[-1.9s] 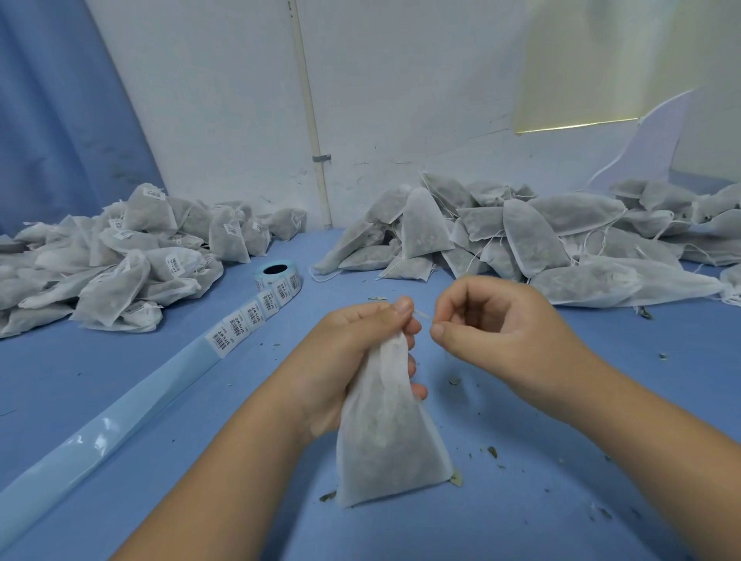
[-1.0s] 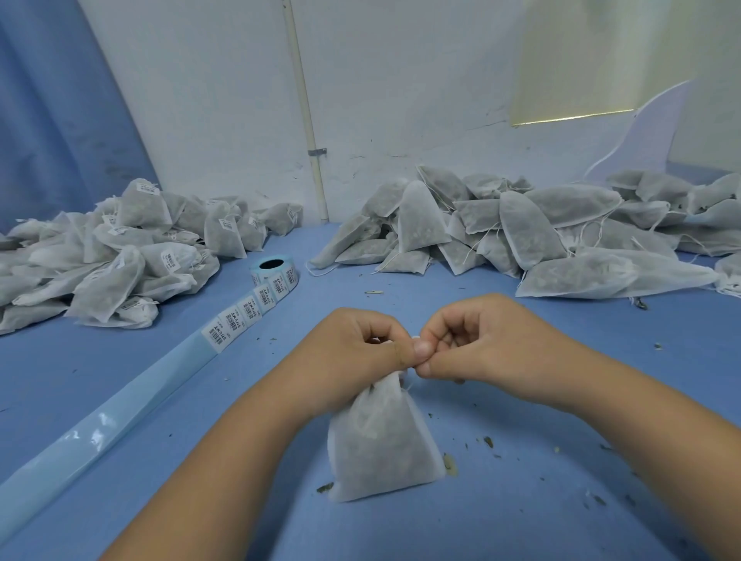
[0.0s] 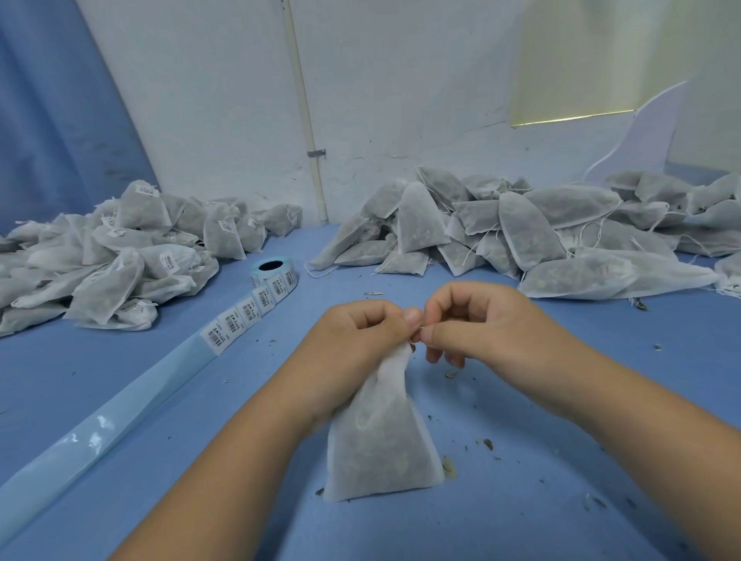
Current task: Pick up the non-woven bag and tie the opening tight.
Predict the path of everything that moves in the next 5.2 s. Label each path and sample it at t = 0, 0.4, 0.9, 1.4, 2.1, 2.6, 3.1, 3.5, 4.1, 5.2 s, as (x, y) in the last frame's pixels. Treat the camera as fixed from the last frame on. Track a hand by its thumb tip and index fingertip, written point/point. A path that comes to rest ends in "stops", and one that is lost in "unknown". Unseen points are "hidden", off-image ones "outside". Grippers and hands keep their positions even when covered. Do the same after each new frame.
white non-woven drawstring bag: (381, 428) (376, 424) (373, 429) (377, 434) (387, 423) (384, 417) (383, 414) (383, 408) (384, 414) (377, 435)
left hand: (426, 316)/(418, 345) (423, 295)/(416, 338) (424, 315)/(415, 344) (424, 319)/(407, 345) (416, 297)/(416, 321) (410, 286)/(411, 329) (416, 286)/(424, 315) (411, 283)/(425, 313) (410, 278)/(424, 303) (444, 326)/(450, 332)
right hand: (409, 337)/(420, 337) (424, 321)/(414, 309) (421, 330)/(410, 318) (427, 331)/(416, 349) (424, 329)/(414, 337) (421, 327)/(417, 307) (426, 315)/(426, 297) (432, 311)/(427, 294) (411, 325)/(395, 305) (452, 269)/(434, 285)

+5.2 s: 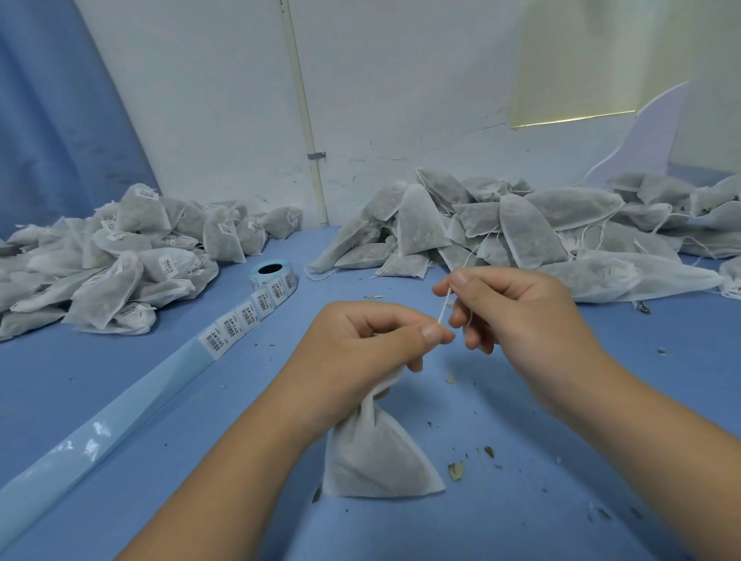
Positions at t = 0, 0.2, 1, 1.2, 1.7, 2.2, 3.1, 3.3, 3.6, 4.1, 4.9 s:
white non-woven drawstring bag: (375, 444) (380, 422) (366, 423) (369, 422) (371, 421) (372, 426) (374, 434) (375, 433) (375, 431) (374, 430) (376, 436)
left hand: (443, 332)/(449, 338) (416, 300)/(421, 304) (444, 336)/(442, 348) (447, 340)/(446, 359) (410, 328)/(429, 346) (411, 327)/(426, 349) (423, 332)/(436, 363) (436, 336)/(440, 359) (429, 326)/(431, 350) (420, 315)/(428, 345) (411, 316)/(423, 342)
right hand: (451, 274)/(433, 290) (437, 291)/(425, 315) (433, 298)/(434, 328) (425, 298)/(425, 329) (463, 268)/(464, 250) (426, 319)/(407, 320) (430, 349)/(430, 354) (439, 354)/(440, 357) (434, 344)/(436, 352) (448, 303)/(431, 302) (423, 330)/(417, 335)

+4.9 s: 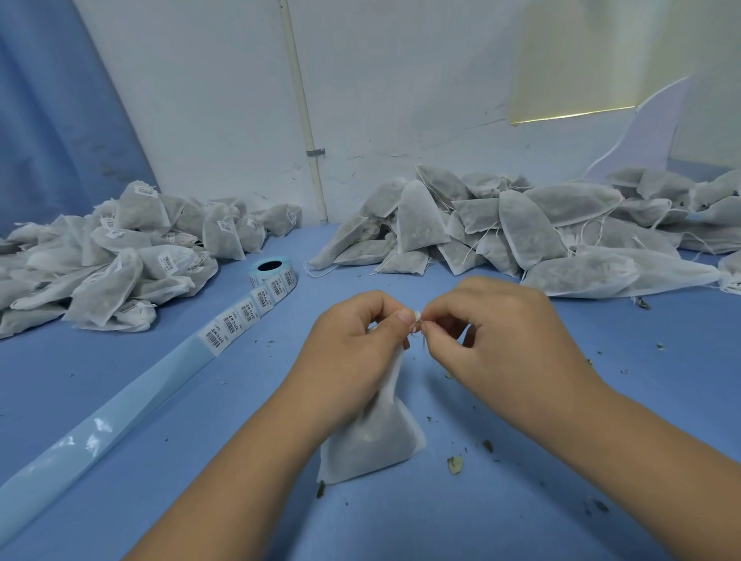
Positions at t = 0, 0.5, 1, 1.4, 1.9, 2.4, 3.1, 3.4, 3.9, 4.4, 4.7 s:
white non-woven drawstring bag: (375, 430) (376, 433) (376, 430) (380, 427) (387, 431) (390, 429) (391, 427) (382, 424) (408, 406) (399, 400) (404, 386)
left hand: (410, 311)/(422, 337) (414, 315)/(420, 335) (412, 308)/(422, 333) (415, 310)/(422, 347) (416, 309)/(422, 340) (418, 302)/(415, 340) (416, 301)/(422, 340) (414, 312)/(415, 339) (447, 358)/(446, 360) (394, 323)/(384, 344) (404, 312)/(398, 344)
right hand: (422, 325)/(416, 330) (428, 334)/(430, 349) (422, 325)/(430, 347) (427, 326)/(433, 344) (427, 324)/(424, 336) (413, 324)/(423, 338) (436, 322)/(443, 334) (456, 311)/(455, 308) (491, 265)/(491, 271) (416, 341)/(420, 348) (424, 355)/(427, 361)

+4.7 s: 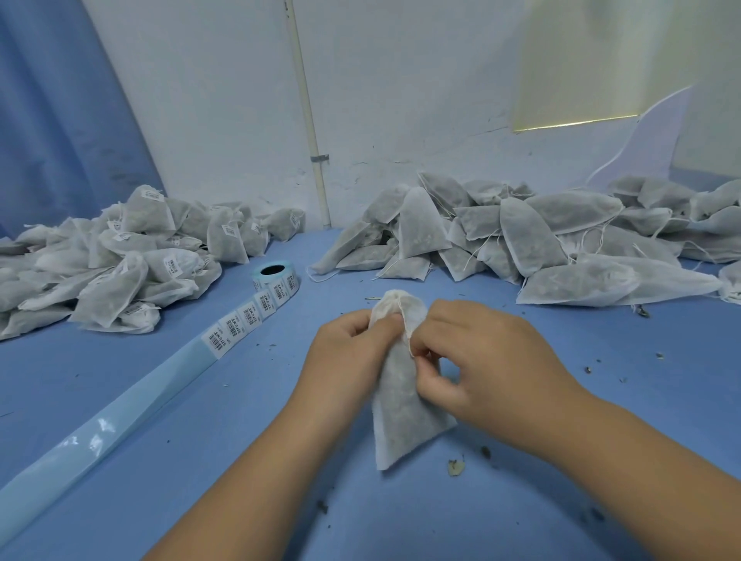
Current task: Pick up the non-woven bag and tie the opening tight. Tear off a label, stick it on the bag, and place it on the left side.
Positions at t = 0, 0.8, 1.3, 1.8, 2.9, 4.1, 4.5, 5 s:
white non-woven drawstring bag: (403, 391) (393, 373) (164, 334) (168, 346) (180, 358) (226, 380) (147, 357) (163, 343)
label roll with blue backing strip: (274, 280) (274, 280) (274, 280) (265, 283) (251, 283) (227, 284) stops
white barcode label: (218, 340) (218, 340) (218, 340) hidden hidden (269, 309) (264, 360) (246, 321)
white barcode label: (235, 327) (235, 327) (235, 327) hidden hidden (271, 279) (263, 337) (247, 309)
left hand: (403, 318)/(397, 349) (399, 343)/(406, 341) (156, 315)/(161, 313) (169, 341)/(174, 335) (171, 341)/(189, 343) (227, 343)/(228, 348) (146, 332)/(167, 331) (162, 330)/(188, 322)
right hand: (423, 361)/(425, 367) (427, 351)/(395, 351) (271, 354)/(248, 340) (202, 339)/(208, 335) (215, 346)/(215, 343) (288, 323)/(277, 314) (282, 359)/(275, 342) (249, 325)/(252, 303)

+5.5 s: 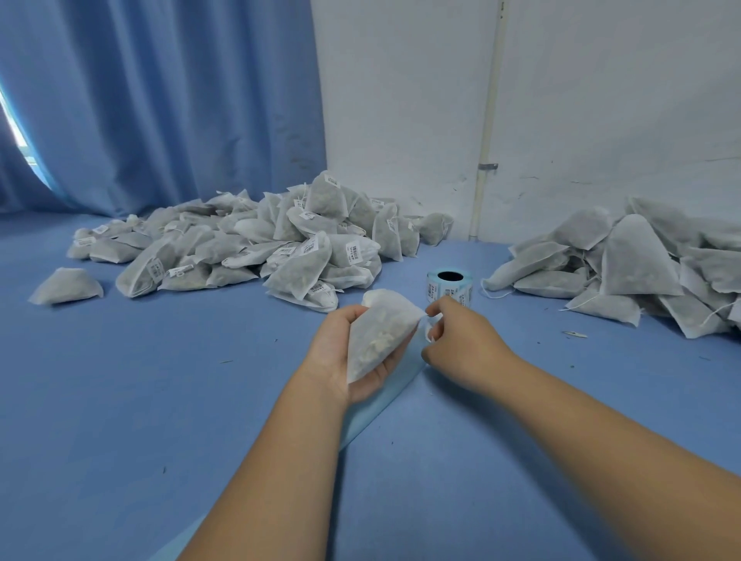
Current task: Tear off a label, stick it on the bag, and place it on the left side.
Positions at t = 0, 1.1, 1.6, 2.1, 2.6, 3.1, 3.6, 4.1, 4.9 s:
white non-woven drawstring bag: (380, 331) (387, 333) (378, 332) (380, 329) (379, 330) (382, 331) (386, 333) (389, 334) (556, 402)
label roll with blue backing strip: (449, 286) (450, 283) (450, 283) (449, 289) (448, 285) (447, 284) (446, 286) (443, 286) (471, 289)
white barcode label: (430, 333) (448, 356) (451, 341) (453, 334) (439, 321) (439, 318) hidden hidden (649, 347)
white barcode label: hidden (437, 336) (437, 323) (439, 319) (448, 307) hidden hidden hidden (442, 329)
left hand: (386, 317)/(411, 317) (389, 321)/(409, 321) (383, 323)/(408, 321) (375, 311)/(396, 309) (379, 320)/(408, 316) (380, 321)/(407, 317) (383, 321)/(410, 321) (386, 321)/(405, 324) (549, 362)/(538, 357)
right hand: (430, 346)/(424, 315) (450, 337)/(418, 316) (460, 324)/(439, 310) (476, 322)/(474, 310) (452, 323)/(459, 323) (452, 326)/(455, 325) (431, 335)/(438, 344) (424, 347)/(429, 353) (665, 357)/(674, 322)

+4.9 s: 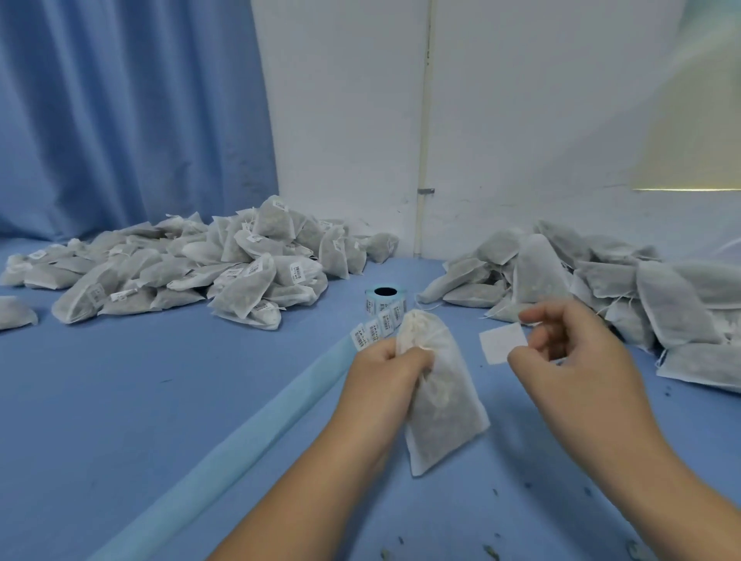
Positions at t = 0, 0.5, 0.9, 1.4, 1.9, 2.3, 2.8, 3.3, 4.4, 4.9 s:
white non-woven drawstring bag: (441, 393) (457, 413) (462, 375) (488, 405) (469, 402) (475, 423) (475, 418) (458, 412) (514, 446) (495, 443)
white barcode label: (502, 344) (472, 374) (481, 371) (507, 367) (487, 394) (497, 387) (491, 369) (458, 386) (492, 379) (489, 372)
left hand: (434, 360)/(432, 357) (459, 379)/(451, 384) (477, 396)/(487, 402) (451, 383)/(478, 391) (464, 351)/(476, 383) (440, 375)/(451, 390) (461, 382)/(470, 396) (455, 384)/(480, 398) (497, 415)/(494, 405) (495, 386)/(485, 396)
right hand: (515, 351)/(515, 323) (479, 394)/(476, 350) (486, 396)/(477, 350) (511, 380)/(508, 338) (488, 403)/(473, 355) (506, 387)/(498, 355) (507, 385)/(493, 336) (482, 423)/(451, 375) (492, 376)/(488, 359) (480, 381)/(477, 369)

